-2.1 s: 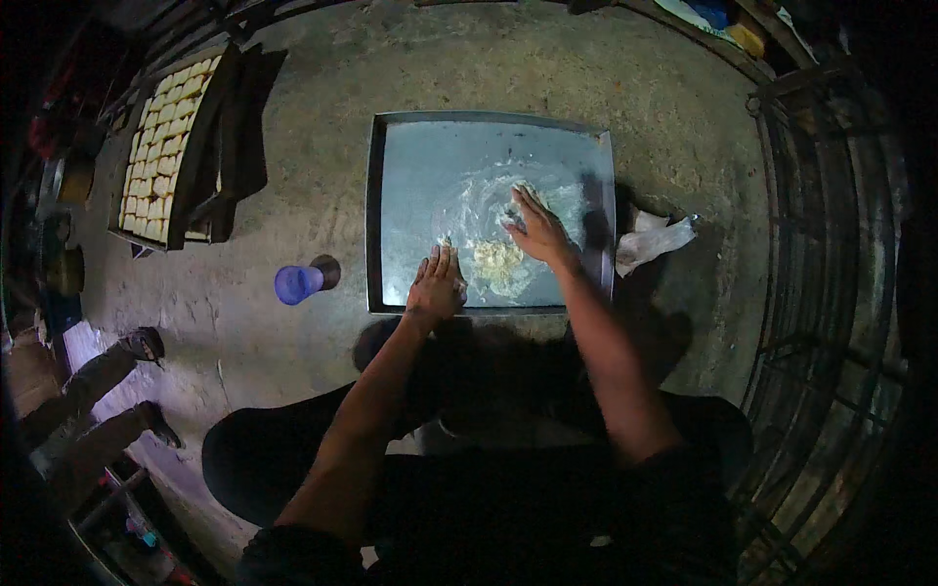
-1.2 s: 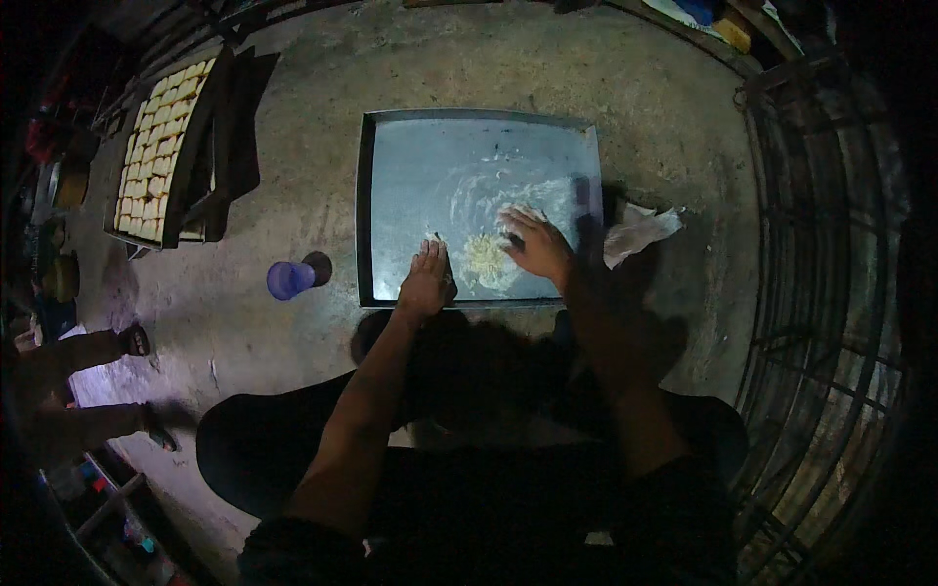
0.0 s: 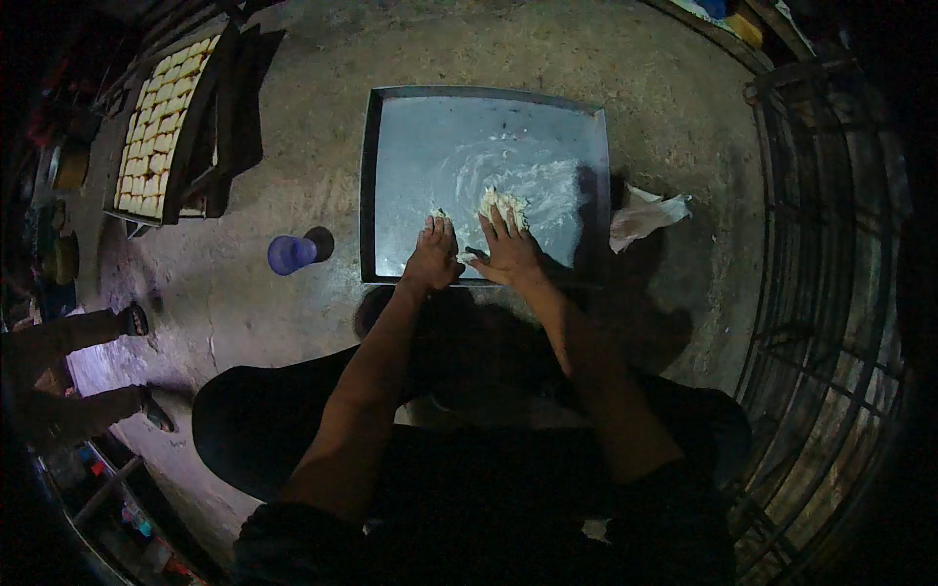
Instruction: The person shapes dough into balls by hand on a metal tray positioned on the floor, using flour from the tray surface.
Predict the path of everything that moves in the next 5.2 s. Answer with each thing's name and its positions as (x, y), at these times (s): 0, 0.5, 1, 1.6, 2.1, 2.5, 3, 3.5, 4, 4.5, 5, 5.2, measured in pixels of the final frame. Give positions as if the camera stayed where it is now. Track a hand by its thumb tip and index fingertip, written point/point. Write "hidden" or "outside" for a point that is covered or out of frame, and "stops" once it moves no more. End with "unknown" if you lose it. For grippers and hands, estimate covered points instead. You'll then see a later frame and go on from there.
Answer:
pale yellow dough lump: (500, 208) (513, 202) (510, 237) (495, 237) (492, 246) (519, 213) (488, 225) (488, 223) (489, 218) (495, 202) (493, 205) (487, 199)
left hand: (456, 264)/(445, 222) (455, 252)/(446, 215) (495, 233)/(499, 209) (482, 257)/(483, 227) (464, 259)/(465, 229) (465, 254)/(465, 228) (462, 245)/(461, 208) (464, 249)/(484, 224) (446, 254)/(451, 221) stops
right hand: (471, 261)/(484, 215) (508, 209)/(508, 189) (530, 205)/(508, 202) (499, 245)/(500, 213) (496, 260)/(496, 234) (535, 220)/(525, 203) (473, 278)/(473, 238) (502, 237)/(500, 218) (492, 229)/(478, 216) (478, 246)/(482, 204) (497, 216)/(497, 195) (481, 221)/(481, 187)

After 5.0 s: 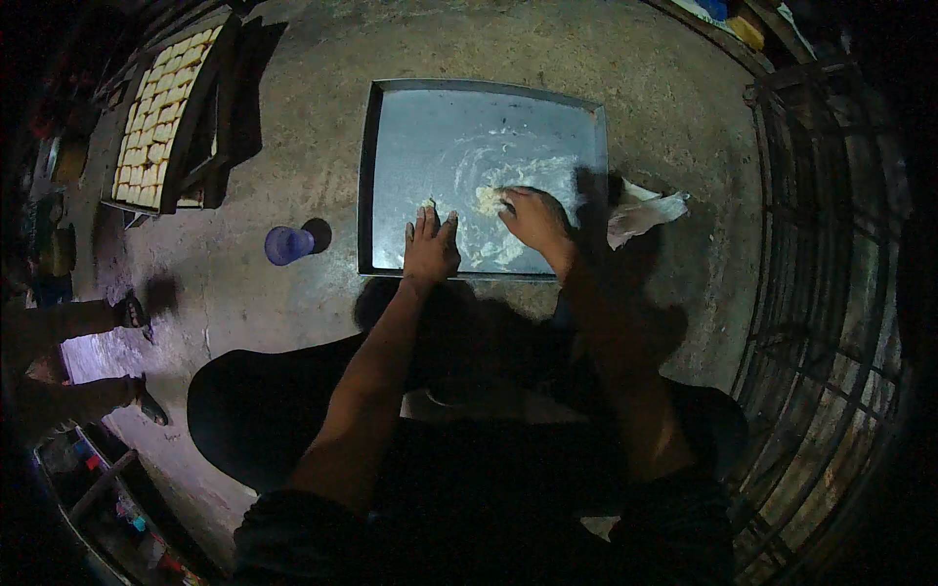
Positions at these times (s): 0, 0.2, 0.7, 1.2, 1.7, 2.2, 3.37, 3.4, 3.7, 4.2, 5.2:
pale yellow dough lump: (492, 199) (485, 195) (492, 201) (495, 207) (508, 216) (499, 219) (491, 216) (492, 216) (483, 212) (495, 199) (483, 231)
left hand: (449, 247)/(453, 215) (446, 249)/(449, 215) (447, 253)/(450, 215) (451, 252)/(449, 214) (496, 236)/(499, 201) (491, 222)/(495, 212) (471, 229)/(488, 204) (474, 227)/(489, 205) (470, 226)/(476, 210) (477, 197)/(478, 196) (446, 240)/(443, 205)
right hand: (496, 211)/(496, 190) (480, 215)/(481, 182) (501, 211)/(495, 196) (477, 258)/(484, 221) (521, 210)/(514, 197) (522, 232)/(514, 213) (504, 235)/(499, 221) (508, 231)/(503, 217) (515, 210)/(517, 186) (501, 213)/(495, 181) (517, 210)/(524, 186)

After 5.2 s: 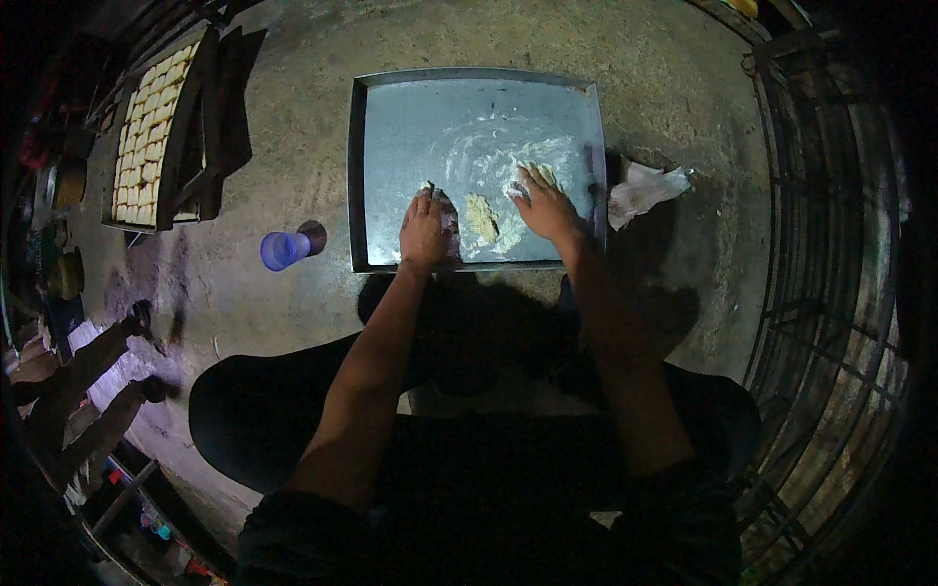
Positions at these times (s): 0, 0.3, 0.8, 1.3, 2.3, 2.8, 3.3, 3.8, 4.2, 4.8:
right hand: (514, 195)/(520, 169) (485, 234)/(492, 204) (497, 245)/(515, 229) (527, 184)/(537, 166) (531, 168)/(541, 141) (482, 233)/(469, 201) (509, 179)/(517, 147) (508, 182)/(509, 150) (455, 191)/(451, 158) (483, 243)/(472, 220)

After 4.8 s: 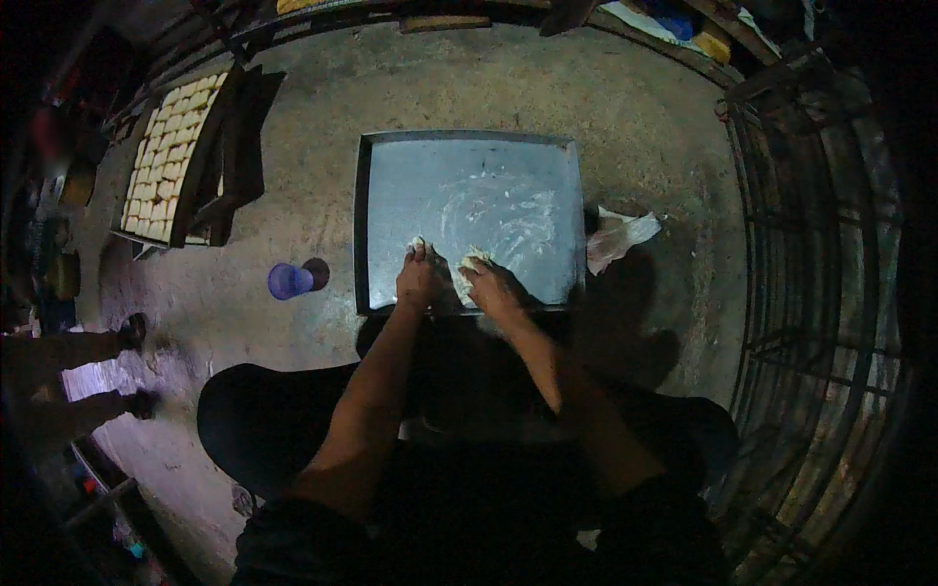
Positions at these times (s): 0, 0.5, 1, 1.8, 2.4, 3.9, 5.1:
pale yellow dough lump: (473, 268) (498, 246) (479, 244) (498, 228) (475, 214) (510, 252) (474, 228)
left hand: (435, 274)/(427, 242) (473, 234)/(464, 233) (463, 216)/(472, 234) (493, 230)/(504, 222) (455, 209)/(485, 215) (502, 257)/(503, 246) (473, 229)/(479, 241)
right hand: (471, 290)/(462, 268) (497, 243)/(495, 231) (486, 239)/(468, 231) (526, 219)/(496, 217) (489, 215)/(477, 206) (544, 202)/(522, 196) (484, 232)/(497, 212)

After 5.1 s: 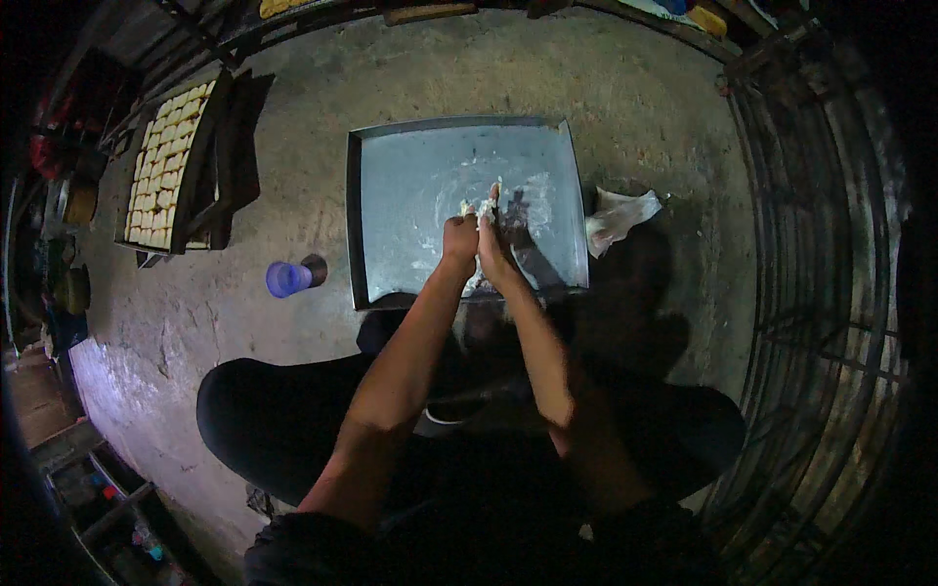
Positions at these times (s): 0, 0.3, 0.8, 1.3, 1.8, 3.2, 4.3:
pale yellow dough lump: (473, 214) (477, 224) (488, 212) (501, 245) hidden (476, 248) (479, 223)
left hand: (474, 215)/(482, 227) (463, 207)/(474, 225) (468, 189)/(502, 202) (473, 187)/(485, 201) (500, 234)/(501, 231) (452, 260)/(434, 226) (443, 282)/(429, 245)
right hand: (483, 217)/(497, 197) (469, 231)/(488, 202) (486, 210)/(503, 190) (527, 199)/(531, 209) (531, 192)/(519, 196) (490, 257)/(488, 233) (471, 223)/(475, 203)

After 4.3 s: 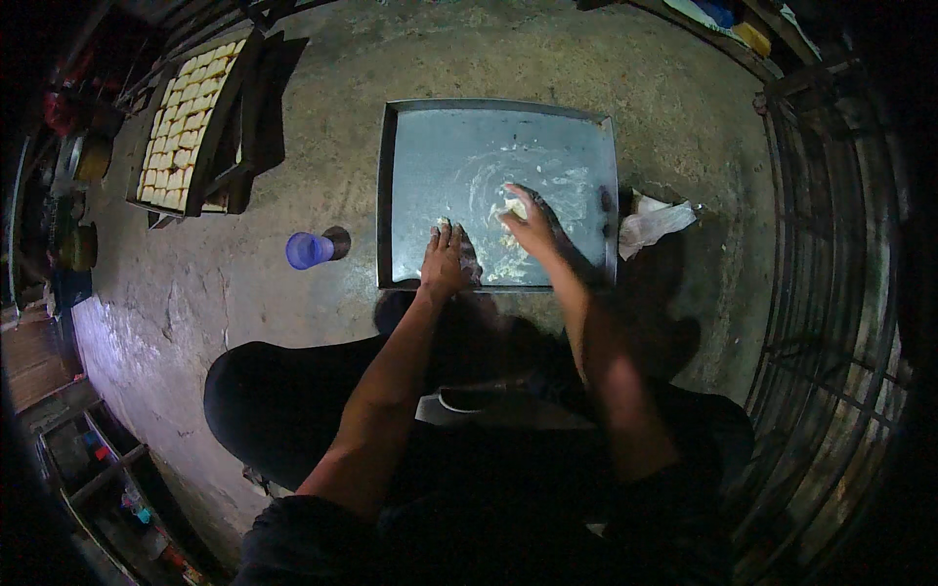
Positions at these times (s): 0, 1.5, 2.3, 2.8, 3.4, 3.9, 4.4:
pale yellow dough lump: (513, 211) (530, 193) (518, 191) (537, 180) (539, 182) (549, 157) (560, 165)
left hand: (466, 267)/(454, 227) (485, 154)/(531, 142) (464, 114)/(502, 96) (464, 116)/(519, 89) (471, 111)/(515, 95) (480, 105)/(530, 86) (498, 122)/(544, 104)
right hand: (504, 209)/(509, 189) (544, 167)/(575, 138) (520, 205)/(526, 144) (539, 192)/(561, 119) (544, 186)/(557, 123) (574, 143)/(583, 85) (588, 141)/(593, 91)

